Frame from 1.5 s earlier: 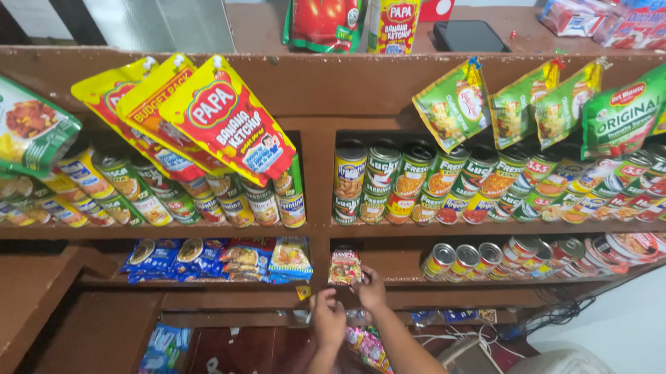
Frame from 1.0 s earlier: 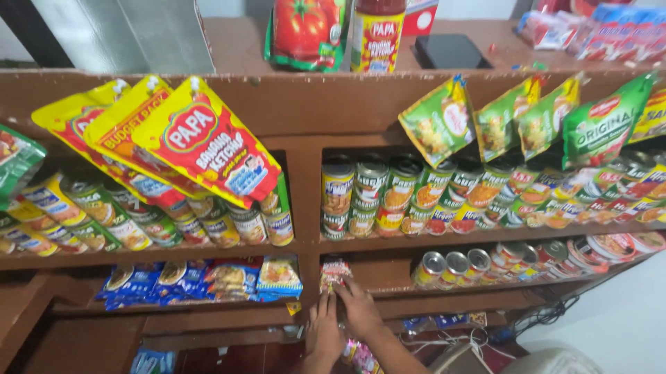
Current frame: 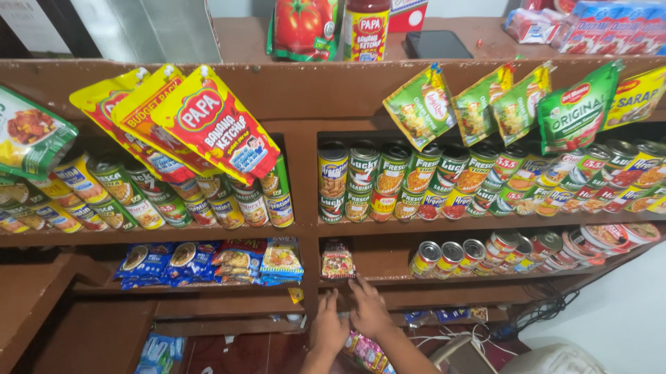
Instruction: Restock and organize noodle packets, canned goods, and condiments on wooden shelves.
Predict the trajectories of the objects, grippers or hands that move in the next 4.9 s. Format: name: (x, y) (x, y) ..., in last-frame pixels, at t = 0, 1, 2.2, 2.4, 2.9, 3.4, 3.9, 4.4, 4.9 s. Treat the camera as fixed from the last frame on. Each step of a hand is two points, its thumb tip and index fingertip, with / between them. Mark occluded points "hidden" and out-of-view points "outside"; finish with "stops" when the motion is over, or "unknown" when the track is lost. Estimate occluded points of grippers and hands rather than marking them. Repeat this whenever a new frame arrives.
left hand: (342, 317)/(334, 288) (348, 371)/(334, 363) outside outside outside outside outside outside outside
right hand: (354, 313)/(352, 279) (366, 355)/(368, 336) outside outside outside outside outside outside outside

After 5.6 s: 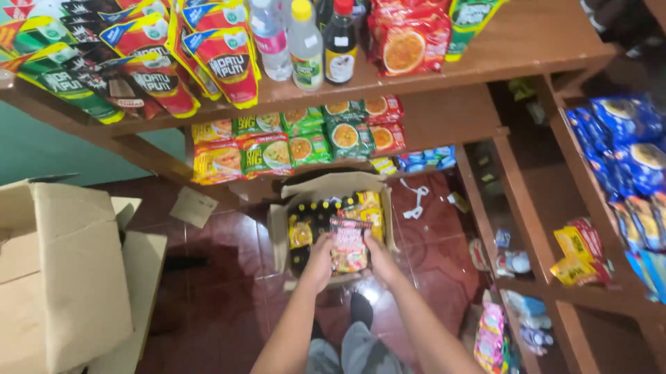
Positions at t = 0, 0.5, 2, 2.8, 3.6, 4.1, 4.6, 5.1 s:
red and black Nissin Ramen packet: (349, 246) (365, 259) (478, 357) outside outside outside outside outside
left hand: (332, 238)/(339, 237) (349, 244)/(356, 254) (461, 339)/(456, 345) outside outside outside outside outside
right hand: (366, 232)/(352, 240) (363, 277)/(364, 260) outside/(492, 371) outside outside outside outside outside

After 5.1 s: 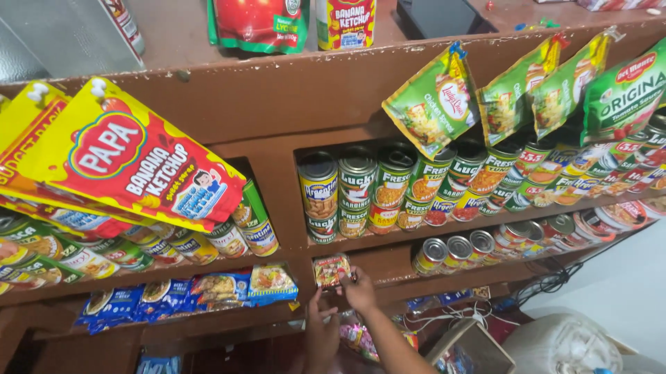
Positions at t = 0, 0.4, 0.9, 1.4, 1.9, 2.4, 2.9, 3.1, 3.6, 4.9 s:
left hand: (335, 314)/(320, 289) (334, 314)/(321, 286) (347, 327)/(342, 308) (354, 323)/(349, 318) (358, 357)/(368, 364) outside outside outside outside outside
right hand: (341, 271)/(339, 269) (344, 273)/(346, 272) (363, 292)/(363, 290) (358, 313)/(353, 310) (374, 362)/(369, 364) outside outside outside outside outside

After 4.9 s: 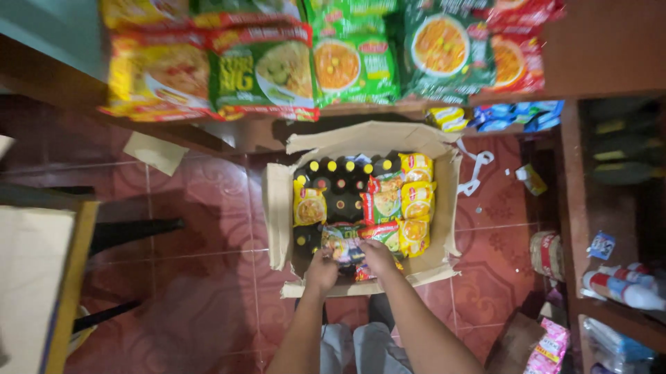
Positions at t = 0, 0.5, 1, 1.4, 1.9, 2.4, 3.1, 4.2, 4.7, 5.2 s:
navy and yellow Nissin Ramen packets: (346, 250) (373, 290) outside outside outside outside outside outside hidden outside
left hand: (337, 261)/(333, 251) (345, 300)/(346, 294) outside outside outside outside outside outside unknown
right hand: (361, 244)/(358, 243) (391, 295)/(407, 253) outside/(482, 358) outside unknown

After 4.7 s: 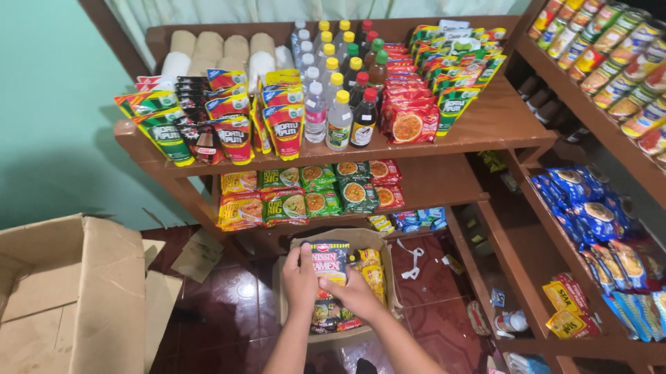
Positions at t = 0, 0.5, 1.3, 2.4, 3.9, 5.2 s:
navy and yellow Nissin Ramen packets: (329, 268) (333, 264) (359, 261) (507, 311) outside outside
left hand: (306, 246)/(311, 254) (316, 253)/(320, 261) (351, 262)/(351, 270) (537, 336)/(528, 317) outside outside
right hand: (322, 281)/(321, 271) (334, 270)/(330, 271) (381, 259)/(370, 260) (550, 352)/(576, 340) outside outside

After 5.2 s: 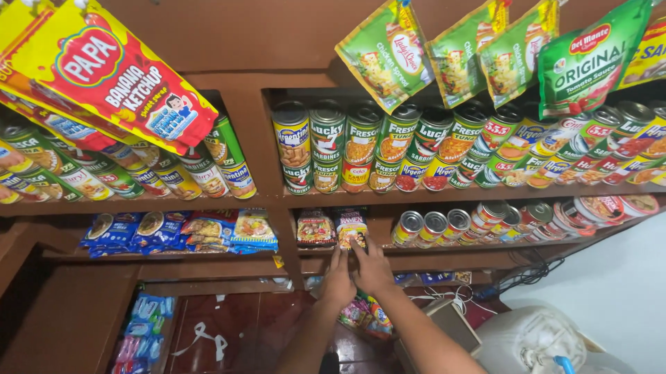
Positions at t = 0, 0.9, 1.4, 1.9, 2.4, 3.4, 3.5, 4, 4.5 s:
left hand: (348, 283)/(343, 249) (334, 267)/(320, 227) (333, 271)/(325, 235) (338, 302)/(325, 298) (313, 339)/(320, 345) outside outside outside outside
right hand: (357, 272)/(353, 238) (347, 269)/(347, 232) (351, 272)/(346, 236) (353, 307)/(365, 275) (358, 345)/(371, 317) outside outside outside outside

